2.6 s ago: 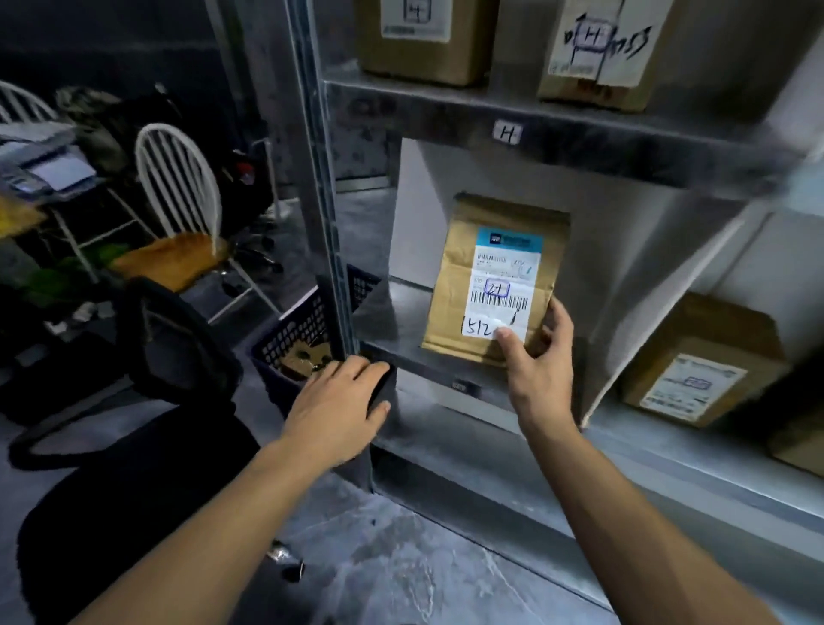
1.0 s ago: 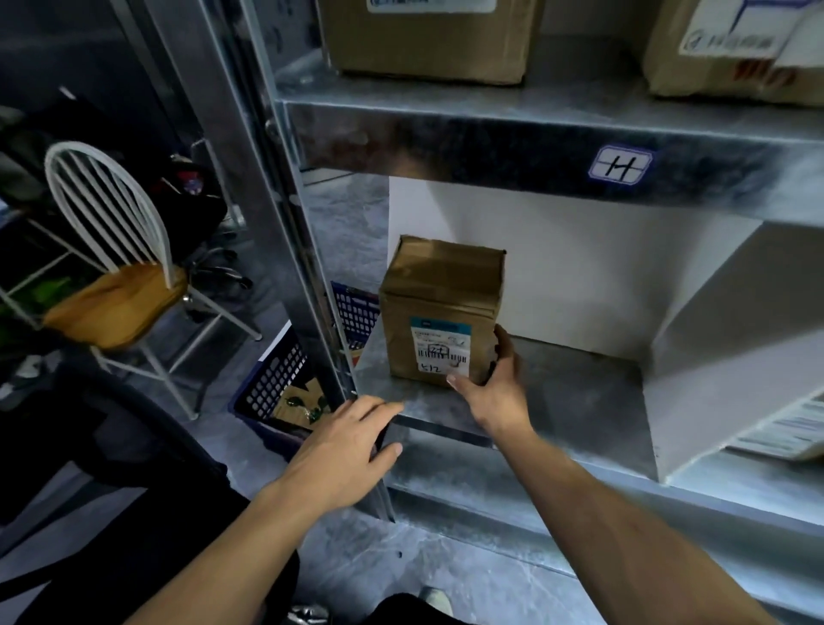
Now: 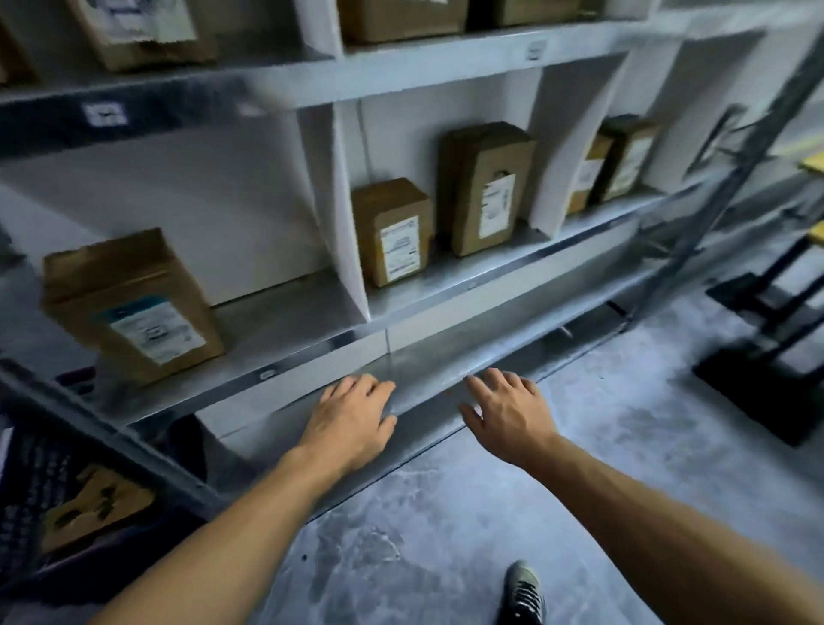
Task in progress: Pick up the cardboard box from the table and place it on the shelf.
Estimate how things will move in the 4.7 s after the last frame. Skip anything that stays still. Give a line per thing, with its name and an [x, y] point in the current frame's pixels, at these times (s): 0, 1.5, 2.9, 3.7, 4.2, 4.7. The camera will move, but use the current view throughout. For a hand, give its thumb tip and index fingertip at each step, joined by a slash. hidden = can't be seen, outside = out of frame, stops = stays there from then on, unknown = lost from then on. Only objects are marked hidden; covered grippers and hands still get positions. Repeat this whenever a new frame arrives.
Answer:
left hand: [395, 409]/[393, 377] outside outside outside outside outside
right hand: [463, 405]/[468, 384] outside outside outside outside outside

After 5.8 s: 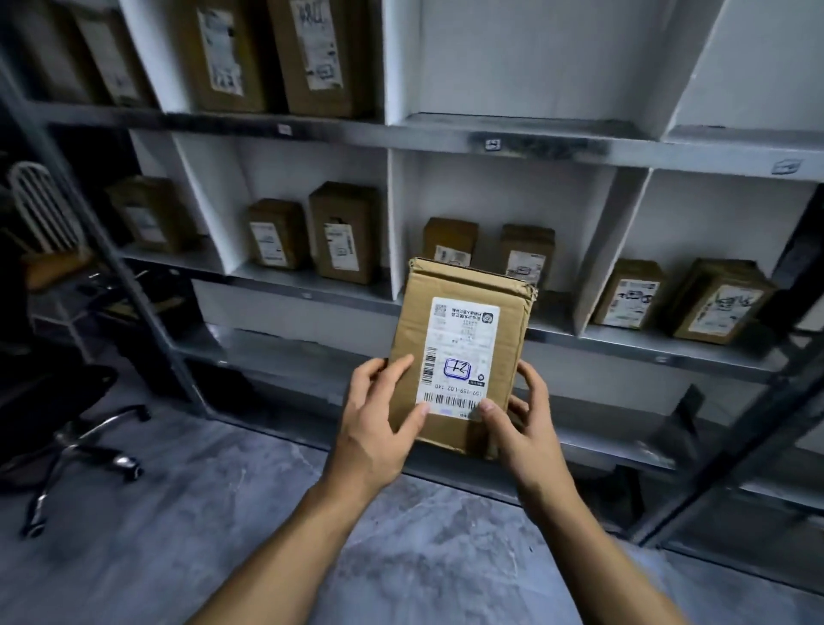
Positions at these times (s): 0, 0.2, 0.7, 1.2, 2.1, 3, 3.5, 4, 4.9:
plain cardboard box with white label: [460, 357] [397, 347] [285, 281] [219, 268] [107, 219] [194, 213] [201, 214] [169, 204] hidden
left hand: [422, 407]/[409, 359] [367, 402]/[349, 356] [264, 332]/[245, 292] [178, 306]/[157, 276] [35, 257]/[34, 235] [128, 216]/[135, 201] [121, 214]/[130, 200] [99, 228]/[108, 212] [197, 345]/[223, 325]
right hand: [477, 399]/[508, 358] [407, 381]/[446, 339] [295, 306]/[322, 270] [233, 287]/[255, 252] [116, 232]/[141, 208] [199, 234]/[230, 223] [204, 239]/[228, 232] [162, 242]/[179, 241] [211, 408]/[241, 404]

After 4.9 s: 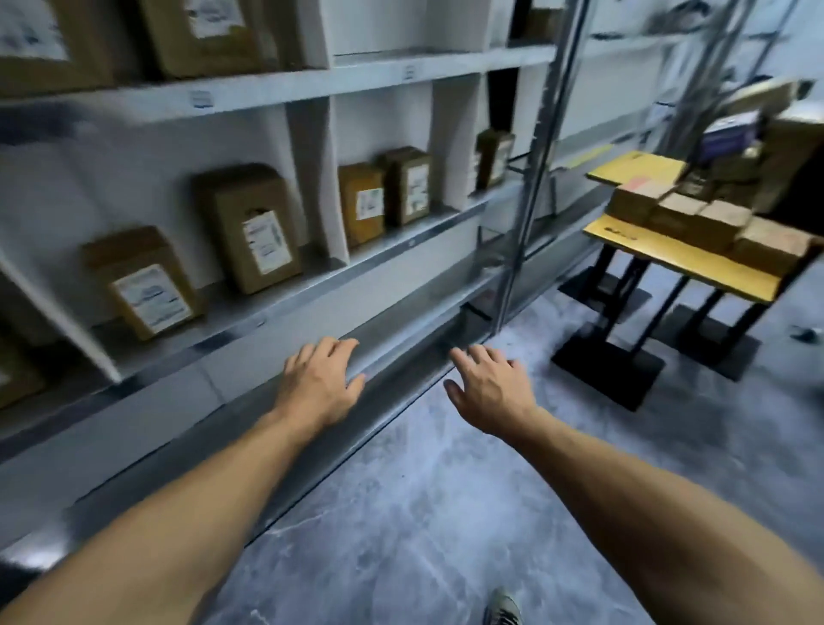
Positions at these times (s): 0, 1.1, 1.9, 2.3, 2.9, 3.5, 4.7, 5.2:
cardboard box with red stripe and red Chinese print: [772, 245] [772, 245] [772, 245] [772, 245] [773, 241] [791, 236] [821, 182] [772, 170]
left hand: [363, 368]/[354, 337] [691, 238]/[692, 224] [741, 215]/[743, 207] [767, 218]/[765, 214] [756, 232]/[754, 230] [775, 215]/[773, 209] [798, 185]/[808, 174] [755, 180]/[747, 168]
right hand: [448, 382]/[456, 359] [746, 257]/[759, 255] [779, 230]/[789, 232] [783, 231]/[792, 230] [775, 245]/[792, 246] [795, 247]/[808, 243] outside [797, 189]/[804, 173]

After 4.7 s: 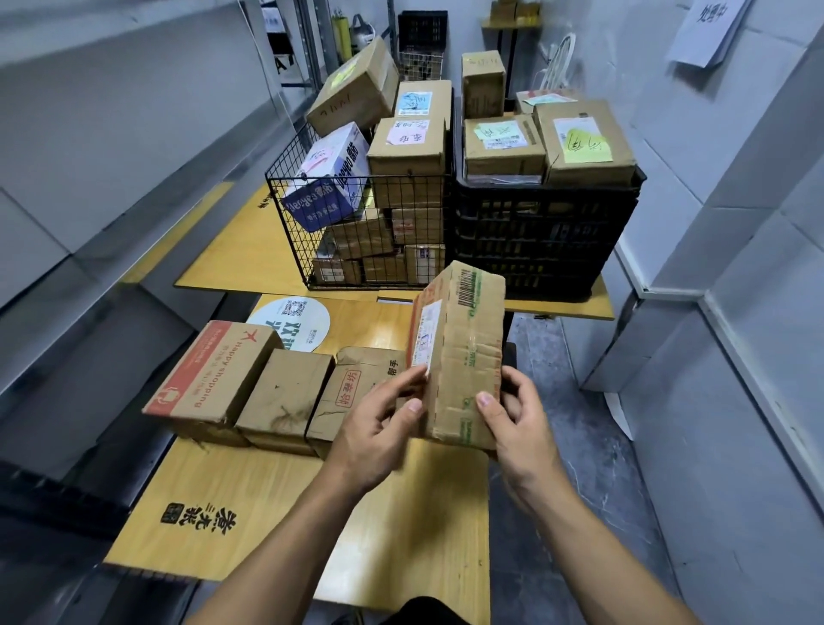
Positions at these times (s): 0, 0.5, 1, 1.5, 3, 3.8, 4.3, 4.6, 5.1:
cardboard box with red stripe and red Chinese print: [457, 354] [358, 372] [122, 457] outside hidden hidden hidden hidden hidden
left hand: [416, 404]/[425, 365] [330, 426]/[308, 384] [102, 541]/[50, 496] outside unknown
right hand: [477, 394]/[491, 367] [424, 398]/[418, 362] [177, 495]/[192, 414] outside unknown

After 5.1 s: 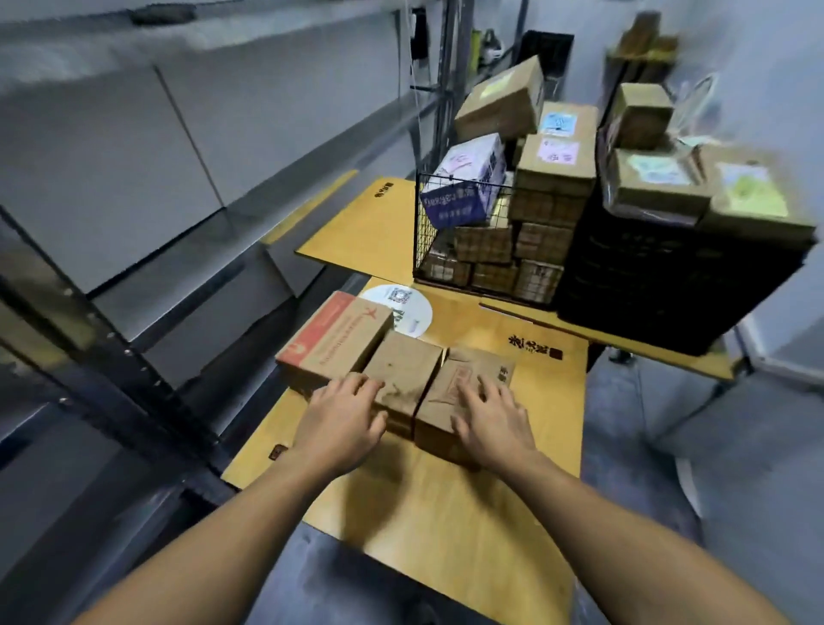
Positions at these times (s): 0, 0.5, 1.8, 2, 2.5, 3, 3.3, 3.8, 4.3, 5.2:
crumpled cardboard box with black Chinese print: [463, 399] [478, 400] [479, 388] [488, 387] [463, 387] [388, 394] [274, 399] outside outside outside
left hand: [389, 405]/[384, 374] [454, 419]/[449, 386] [484, 414]/[462, 364] [460, 398]/[451, 361] [451, 401]/[424, 364] [376, 420]/[349, 374] [258, 449]/[211, 405] outside unknown
right hand: [451, 413]/[459, 379] [481, 426]/[484, 396] [505, 404]/[517, 373] [513, 401]/[531, 372] [516, 406]/[513, 377] [416, 416]/[428, 361] [288, 433]/[302, 360] outside outside outside

